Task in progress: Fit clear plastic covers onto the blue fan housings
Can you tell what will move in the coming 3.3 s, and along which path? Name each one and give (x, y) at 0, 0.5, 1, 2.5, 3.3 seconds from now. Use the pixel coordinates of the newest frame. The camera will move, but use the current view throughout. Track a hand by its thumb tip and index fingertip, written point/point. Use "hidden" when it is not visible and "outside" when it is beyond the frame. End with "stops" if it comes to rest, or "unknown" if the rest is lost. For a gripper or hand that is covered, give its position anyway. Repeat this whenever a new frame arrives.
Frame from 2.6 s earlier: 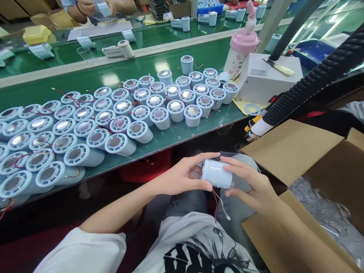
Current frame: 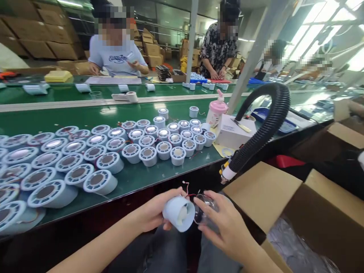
light blue fan housing: (179, 213) (193, 208) (202, 209) (201, 222) (201, 221)
clear plastic cover: (203, 210) (206, 210) (211, 210) (212, 223) (211, 222)
left hand: (185, 189)/(188, 202) (203, 219)/(203, 201) (203, 228)/(206, 196) (197, 248)/(207, 203) (197, 245)/(204, 204)
right hand: (206, 223)/(196, 200) (204, 218)/(205, 222) (213, 220)/(212, 211) (214, 213)/(211, 210) (215, 205)/(204, 231)

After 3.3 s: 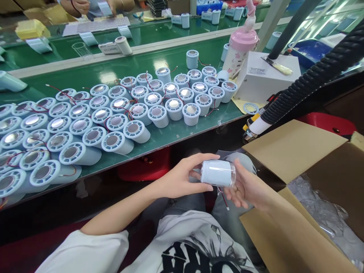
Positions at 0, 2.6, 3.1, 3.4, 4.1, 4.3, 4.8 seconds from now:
light blue fan housing: (217, 173) (220, 42) stops
light blue fan housing: (158, 116) (176, 148) (207, 167) (214, 171) (219, 171) (220, 172) (222, 173)
clear plastic cover: hidden hidden (227, 168) (226, 171) (230, 173) (232, 173) (233, 175)
left hand: (215, 192)/(220, 158) (176, 138)/(180, 141) (216, 174)/(213, 162) (219, 192)/(222, 160) (219, 191)/(224, 155) (217, 194)/(225, 155) (218, 194)/(227, 158)

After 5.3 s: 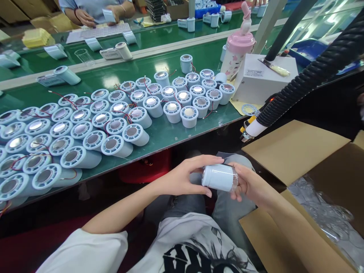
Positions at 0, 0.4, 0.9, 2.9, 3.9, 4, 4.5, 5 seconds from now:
light blue fan housing: (218, 177) (219, 177) (221, 179) (212, 46) stops
light blue fan housing: (135, 134) (135, 134) (135, 134) (158, 149) (217, 171) (216, 168) (220, 174) (221, 175)
clear plastic cover: hidden hidden hidden (247, 181) (228, 171) (227, 170) (231, 175) (232, 177)
left hand: (213, 200)/(225, 163) (215, 195)/(224, 163) (215, 199)/(225, 161) (162, 141)/(162, 141) (218, 188)/(221, 157) (218, 184)/(220, 155) (218, 196)/(226, 157) (215, 198)/(227, 160)
right hand: (232, 165)/(225, 175) (232, 161)/(219, 183) (231, 190)/(225, 165) (239, 192)/(229, 172) (232, 166)/(234, 174) (228, 179)/(226, 169) (231, 186)/(228, 166) (234, 177)/(228, 165)

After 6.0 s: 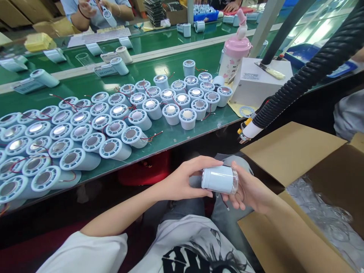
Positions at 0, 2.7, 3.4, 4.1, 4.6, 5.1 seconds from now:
light blue fan housing: (218, 180) (211, 55) stops
light blue fan housing: (134, 136) (166, 156) (212, 174) (217, 175) (218, 177) (217, 178)
clear plastic cover: hidden (256, 184) (225, 174) (229, 176) (230, 178) (229, 180)
left hand: (212, 201)/(224, 165) (172, 149)/(174, 146) (214, 194)/(222, 163) (216, 196)/(225, 159) (215, 199)/(224, 161) (212, 202)/(224, 163)
right hand: (227, 161)/(218, 190) (240, 185)/(232, 167) (227, 166)/(233, 177) (227, 189)/(227, 168) (229, 180)/(226, 166) (230, 163)/(223, 176)

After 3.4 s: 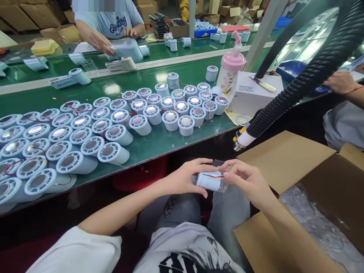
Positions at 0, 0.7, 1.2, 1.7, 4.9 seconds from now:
light blue fan housing: (209, 180) (213, 181) (214, 184) (213, 184) (212, 67)
light blue fan housing: (118, 134) (118, 134) (118, 134) (118, 134) (130, 99)
left hand: (211, 200)/(219, 170) (212, 202)/(221, 166) (211, 206)/(221, 168) (208, 209)/(221, 170) (135, 97)/(135, 98)
right hand: (223, 173)/(229, 184) (223, 196)/(223, 175) (225, 187)/(222, 173) (226, 170)/(220, 183) (358, 176)/(306, 171)

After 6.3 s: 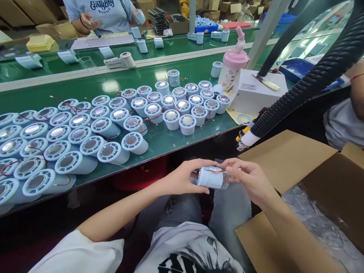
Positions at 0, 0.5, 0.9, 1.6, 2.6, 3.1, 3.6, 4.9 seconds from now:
light blue fan housing: (210, 177) (216, 179) (215, 181) (215, 182) (224, 161) (219, 158) (213, 180) (213, 63)
clear plastic cover: (222, 179) (226, 181) (226, 184) (226, 186) (235, 171) (229, 167) (231, 183) hidden
left hand: (212, 195)/(218, 165) (214, 199)/(221, 162) (212, 205)/(222, 166) (210, 207)/(221, 168) (231, 162)/(241, 145) (228, 160)/(235, 147) (220, 194)/(229, 169) unknown
right hand: (225, 168)/(232, 181) (225, 195)/(224, 176) (227, 194)/(223, 173) (227, 170)/(218, 177) (234, 161)/(224, 166) (230, 160)/(221, 164) (239, 173)/(226, 172) (308, 171)/(304, 172)

